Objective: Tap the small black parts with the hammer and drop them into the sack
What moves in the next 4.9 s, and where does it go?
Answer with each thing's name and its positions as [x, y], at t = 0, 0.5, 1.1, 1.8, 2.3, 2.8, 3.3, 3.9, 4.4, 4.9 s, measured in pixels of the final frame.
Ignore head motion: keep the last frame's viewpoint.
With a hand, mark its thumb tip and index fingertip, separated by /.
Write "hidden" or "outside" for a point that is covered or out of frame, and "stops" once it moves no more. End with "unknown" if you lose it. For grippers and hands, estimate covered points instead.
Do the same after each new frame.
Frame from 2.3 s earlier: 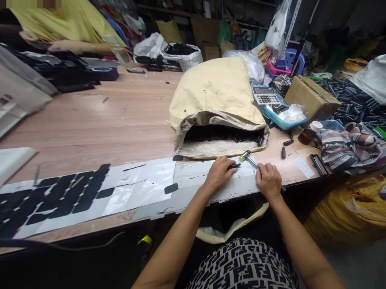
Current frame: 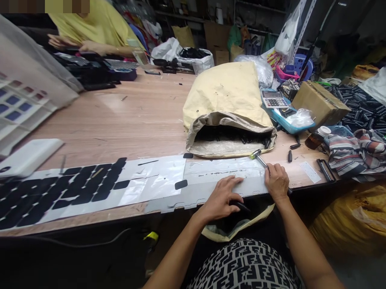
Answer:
small hammer with yellow tip: [263, 162] [262, 162] [262, 163] [256, 167] [251, 173] [258, 163] stops
small black plastic part: hidden hidden [220, 143] [239, 167] [237, 167] [238, 167] [238, 184] hidden hidden hidden
left hand: [239, 211]/[243, 204] [211, 143]/[210, 139] [221, 149]/[221, 146] [239, 170]/[239, 166] [238, 170]/[239, 167] [238, 170]/[239, 166] [240, 189]/[241, 185] [224, 152]/[221, 150] [219, 138]/[207, 137] [214, 144]/[205, 140]
right hand: [268, 169]/[267, 165] [268, 170]/[267, 166] [268, 170]/[267, 167] [263, 175]/[259, 169] [258, 180]/[254, 175] [265, 171]/[262, 166] [265, 172]/[264, 168] stops

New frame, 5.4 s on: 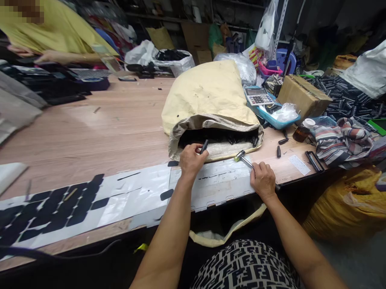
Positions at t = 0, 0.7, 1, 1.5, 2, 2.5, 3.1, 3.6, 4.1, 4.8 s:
small hammer with yellow tip: [247, 163] [248, 163] [237, 174] [239, 173] [251, 162] [250, 162] [250, 162] [249, 162] [250, 161] [238, 179]
small black plastic part: [204, 147] [230, 167] [227, 167] [227, 167] [232, 166] [231, 202] hidden hidden hidden hidden
left hand: [206, 151]/[204, 147] [229, 171]/[228, 167] [229, 171]/[225, 169] [230, 170]/[228, 167] [230, 168]/[229, 169] [234, 209]/[235, 203] [226, 145]/[226, 147] [229, 147]/[227, 145] [231, 175]/[231, 170] [230, 174]/[226, 174]
right hand: [254, 170]/[254, 167] [255, 172]/[250, 164] [244, 180]/[239, 174] [247, 179]/[243, 174] [257, 169]/[256, 164] [257, 169]/[256, 165] [257, 169]/[255, 165] [256, 170]/[255, 165] [258, 168]/[255, 162] [246, 185]/[240, 178]

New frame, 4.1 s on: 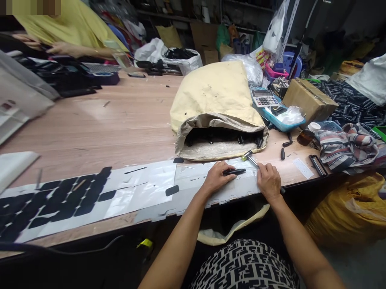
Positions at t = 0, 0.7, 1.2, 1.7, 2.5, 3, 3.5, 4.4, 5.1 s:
small hammer with yellow tip: [254, 162] [242, 179] [250, 172] [256, 162] [257, 162] [256, 162] [256, 162] [244, 179] [245, 176]
small black plastic part: hidden hidden hidden hidden hidden hidden [220, 153] [229, 170] [230, 170]
left hand: [235, 175]/[236, 170] [234, 174]/[230, 173] [234, 175]/[232, 173] [232, 171]/[229, 179] [241, 209]/[238, 201] [214, 140]/[203, 137] [222, 156]/[218, 151] [232, 172]/[233, 173] [230, 172]/[234, 171]
right hand: [262, 170]/[259, 163] [251, 186]/[244, 179] [258, 179]/[254, 172] [263, 169]/[262, 164] [263, 169]/[262, 164] [263, 170]/[262, 165] [263, 170]/[262, 165] [250, 185]/[245, 178] [252, 182]/[248, 175]

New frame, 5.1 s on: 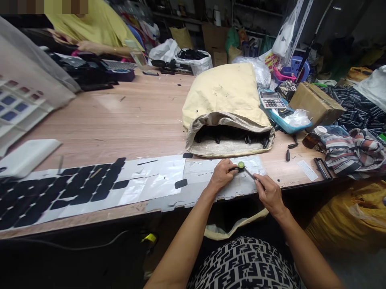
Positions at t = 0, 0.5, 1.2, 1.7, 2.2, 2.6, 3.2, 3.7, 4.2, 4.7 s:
small hammer with yellow tip: [250, 175] [259, 164] [261, 162] [260, 162] [260, 162] [260, 162] [248, 177] [256, 171] [262, 162] [262, 162]
small black plastic part: [236, 169] [238, 169] [244, 205] hidden hidden hidden hidden hidden hidden hidden
small black plastic part: hidden hidden hidden hidden [234, 160] [242, 171] [239, 169] [240, 168] [241, 170] hidden
left hand: [236, 170]/[239, 170] [236, 170]/[239, 169] [241, 208]/[245, 205] [222, 138]/[215, 142] [232, 163]/[230, 162] [238, 173]/[238, 170] [238, 171]/[238, 171] [238, 171]/[237, 170] [239, 173]/[238, 169] [240, 218]/[241, 210]
right hand: [257, 181]/[253, 174] [266, 172]/[262, 165] [266, 167]/[266, 163] [266, 168]/[266, 166] [266, 168]/[266, 166] [267, 167]/[265, 163] [257, 183]/[251, 175] [262, 178]/[258, 171] [267, 168]/[267, 164] [267, 168]/[267, 164]

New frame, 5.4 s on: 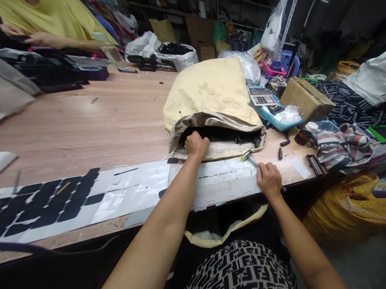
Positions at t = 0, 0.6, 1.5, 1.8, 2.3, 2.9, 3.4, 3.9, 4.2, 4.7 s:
small hammer with yellow tip: [253, 162] [254, 162] [240, 178] [243, 178] [255, 161] [255, 161] [255, 161] [255, 161] [255, 161] [245, 174]
small black plastic part: hidden hidden hidden hidden hidden [230, 144] [233, 145] [233, 172] stops
left hand: [205, 140]/[200, 138] [229, 179]/[229, 172] [229, 176]/[230, 172] [229, 176]/[230, 172] [230, 178]/[230, 175] [234, 212]/[234, 205] [230, 147]/[235, 143] [231, 174]/[234, 171] stops
right hand: [260, 169]/[259, 165] [260, 169]/[260, 164] [248, 186]/[243, 179] [251, 185]/[246, 178] [262, 167]/[261, 162] [261, 168]/[260, 163] [261, 168]/[260, 164] [261, 168]/[260, 164] [262, 168]/[260, 163] [252, 183]/[247, 176]

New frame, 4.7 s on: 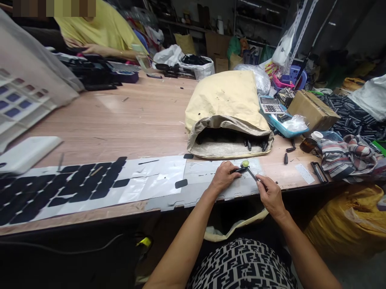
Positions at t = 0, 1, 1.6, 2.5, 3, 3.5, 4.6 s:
small hammer with yellow tip: [252, 174] [259, 166] [258, 165] [258, 166] [260, 165] [248, 177] [260, 163]
small black plastic part: [249, 145] [249, 145] [249, 145] [241, 149] [240, 172] [234, 171] [241, 180]
left hand: [240, 173]/[241, 170] [240, 177]/[242, 175] [237, 212]/[237, 205] [240, 155]/[237, 156] [237, 174]/[237, 172] [236, 174]/[236, 172] [239, 182]/[238, 180]
right hand: [259, 182]/[254, 176] [266, 172]/[263, 167] [265, 172]/[264, 167] [264, 173]/[263, 169] [266, 171]/[265, 166] [255, 183]/[250, 178] [266, 169]/[265, 166]

